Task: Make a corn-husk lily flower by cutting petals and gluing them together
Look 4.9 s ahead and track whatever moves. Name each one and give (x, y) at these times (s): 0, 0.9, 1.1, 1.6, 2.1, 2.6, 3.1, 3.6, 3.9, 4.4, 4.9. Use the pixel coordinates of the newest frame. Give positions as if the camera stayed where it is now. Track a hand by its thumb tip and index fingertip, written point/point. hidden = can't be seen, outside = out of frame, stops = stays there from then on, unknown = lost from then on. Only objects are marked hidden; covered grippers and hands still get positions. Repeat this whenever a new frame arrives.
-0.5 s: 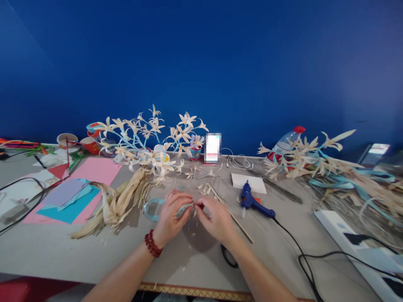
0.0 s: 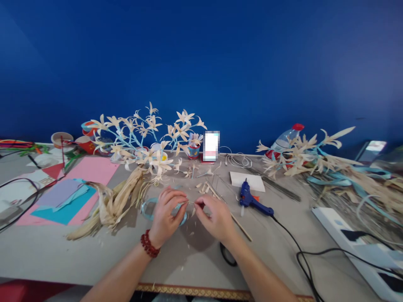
left hand: (185, 204)/(189, 202) (185, 206)/(189, 206) (186, 206)/(190, 206) (185, 207)/(192, 205) (187, 208)/(193, 208) (187, 209)/(191, 208) (186, 208)/(189, 206) (187, 207)/(190, 205) (187, 208)/(190, 208) (187, 210)/(191, 212) (188, 210)/(191, 204)

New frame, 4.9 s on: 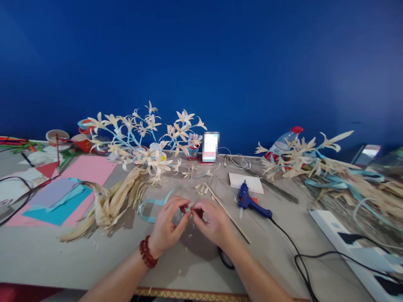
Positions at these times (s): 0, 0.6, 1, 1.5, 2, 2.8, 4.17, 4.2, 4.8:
thin corn-husk strip (flower center): (190, 209) (189, 211) (189, 209) (188, 210) (192, 220) (187, 219) (190, 216) (189, 216) (188, 221)
small corn-husk petal: hidden hidden hidden hidden hidden (209, 176) (194, 210) stops
right hand: (195, 211)/(193, 213) (193, 213)/(192, 215) (195, 209)/(193, 211) (187, 213)/(188, 218) (222, 183)/(219, 183) (218, 185)/(217, 186) (198, 218)/(195, 221) stops

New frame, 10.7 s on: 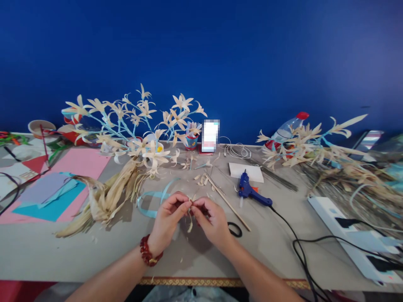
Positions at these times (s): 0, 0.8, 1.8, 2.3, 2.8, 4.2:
left hand: (190, 203)/(188, 202) (192, 205)/(192, 207) (195, 209)/(194, 211) (194, 210)/(192, 213) (191, 210)/(194, 211) (195, 210)/(195, 215)
right hand: (193, 208)/(191, 211) (196, 206)/(194, 205) (198, 209)/(199, 208) (198, 210)/(195, 211) stops

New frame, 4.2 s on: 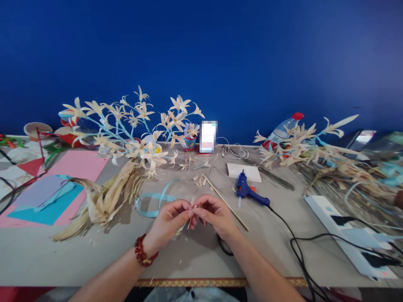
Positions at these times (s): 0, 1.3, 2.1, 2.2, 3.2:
blue hot glue gun: (247, 190) (247, 190) (247, 190) (247, 190) (234, 219)
right hand: (195, 210)/(194, 208) (192, 207)/(197, 207) (238, 197)/(235, 188) (258, 197)/(254, 183) (229, 227)/(223, 222)

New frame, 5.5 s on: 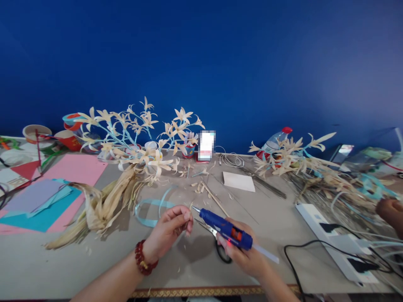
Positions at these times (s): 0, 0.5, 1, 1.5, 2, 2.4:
blue hot glue gun: (227, 230) (226, 232) (224, 236) (222, 242) (221, 242) (235, 237)
right hand: (222, 238)/(222, 240) (221, 239)/(223, 244) (220, 242)/(220, 244) (217, 245)/(217, 241) (218, 245)/(217, 242) (225, 241)/(222, 232)

